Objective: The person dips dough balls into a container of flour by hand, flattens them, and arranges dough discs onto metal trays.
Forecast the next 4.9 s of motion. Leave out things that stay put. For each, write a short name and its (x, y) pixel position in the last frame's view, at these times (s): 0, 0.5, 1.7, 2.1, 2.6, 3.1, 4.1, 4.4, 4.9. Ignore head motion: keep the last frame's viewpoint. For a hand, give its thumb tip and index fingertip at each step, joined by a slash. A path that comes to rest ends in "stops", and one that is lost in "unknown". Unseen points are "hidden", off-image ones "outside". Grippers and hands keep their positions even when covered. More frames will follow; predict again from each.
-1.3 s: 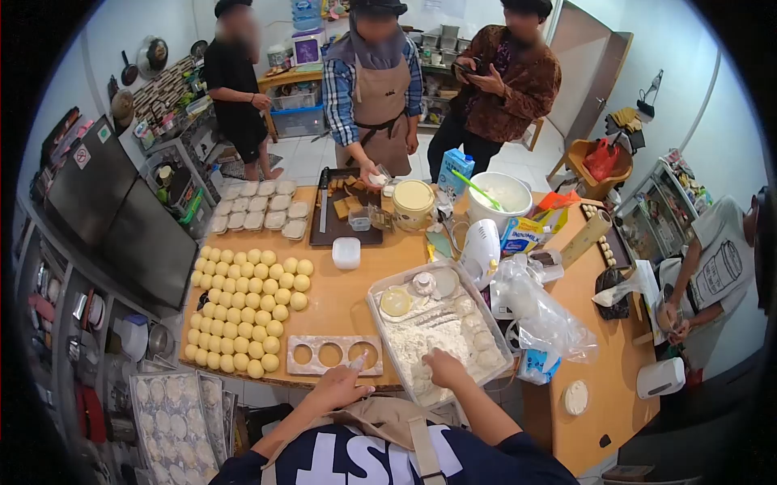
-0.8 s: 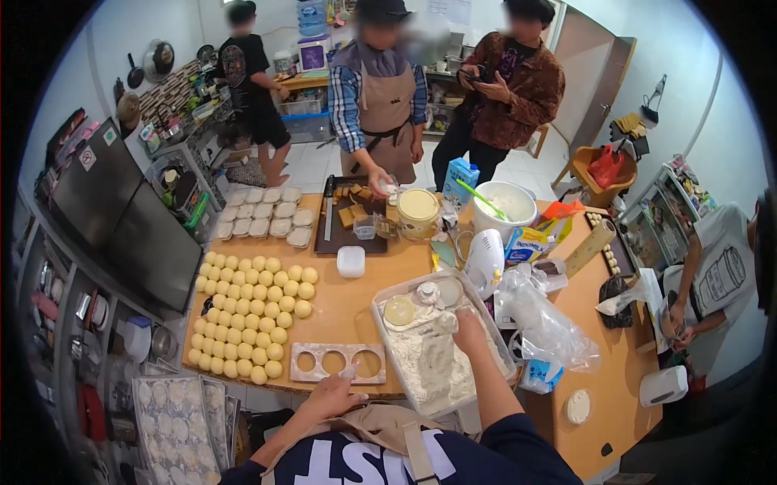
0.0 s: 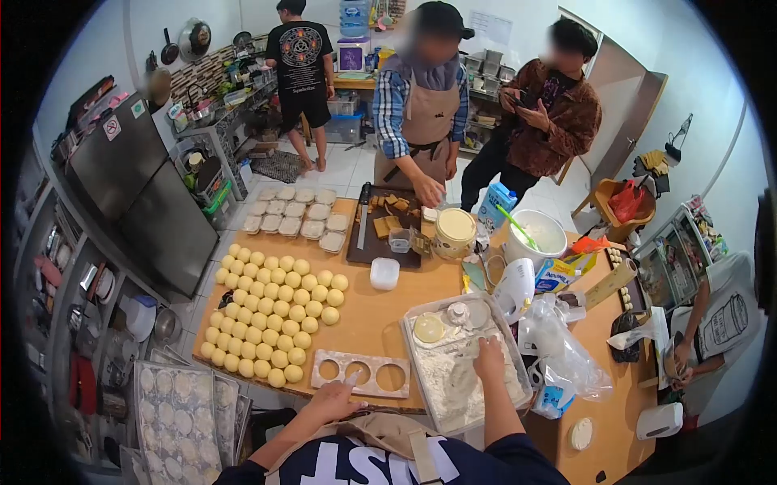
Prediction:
yellow dough ball: (222, 276) (222, 276) (222, 278) (210, 276) (222, 265) (445, 366) (447, 380) (449, 377) (463, 361)
left hand: (365, 406)/(355, 371) (296, 383)/(288, 357) (206, 392)/(198, 377) (212, 393)/(205, 377) (230, 379)/(224, 360) (315, 385)/(318, 362) (400, 412)/(399, 388) stops
right hand: (478, 356)/(482, 340) (442, 343)/(457, 322) (223, 282)/(216, 274) (211, 275)/(204, 268) (220, 276)/(217, 253) (435, 376)/(447, 355) (452, 401)/(446, 387) (451, 399)/(444, 382) (466, 376)/(460, 361)

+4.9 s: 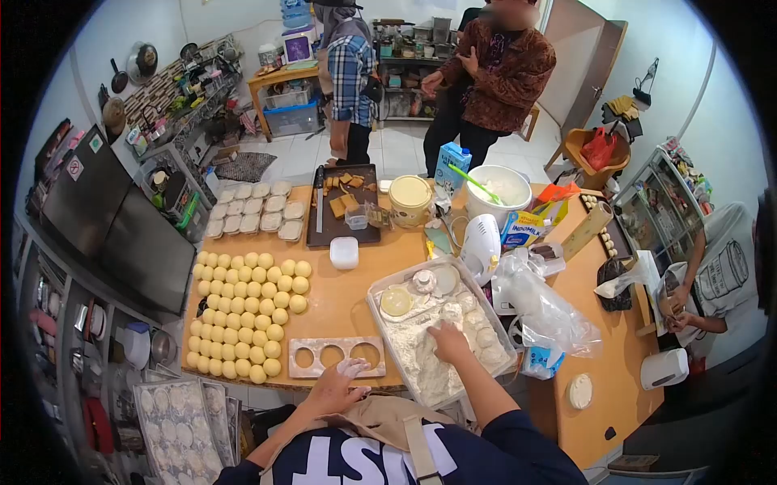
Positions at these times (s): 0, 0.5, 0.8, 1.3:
yellow dough ball: (437, 330) (456, 324) hidden hidden
left hand: (370, 390)/(368, 367) (351, 384)/(348, 360) (307, 378)/(304, 354) (215, 385)/(206, 367)
right hand: (442, 346)/(433, 331) (462, 338)/(457, 321) (459, 318)/(463, 303) (227, 310)/(222, 297)

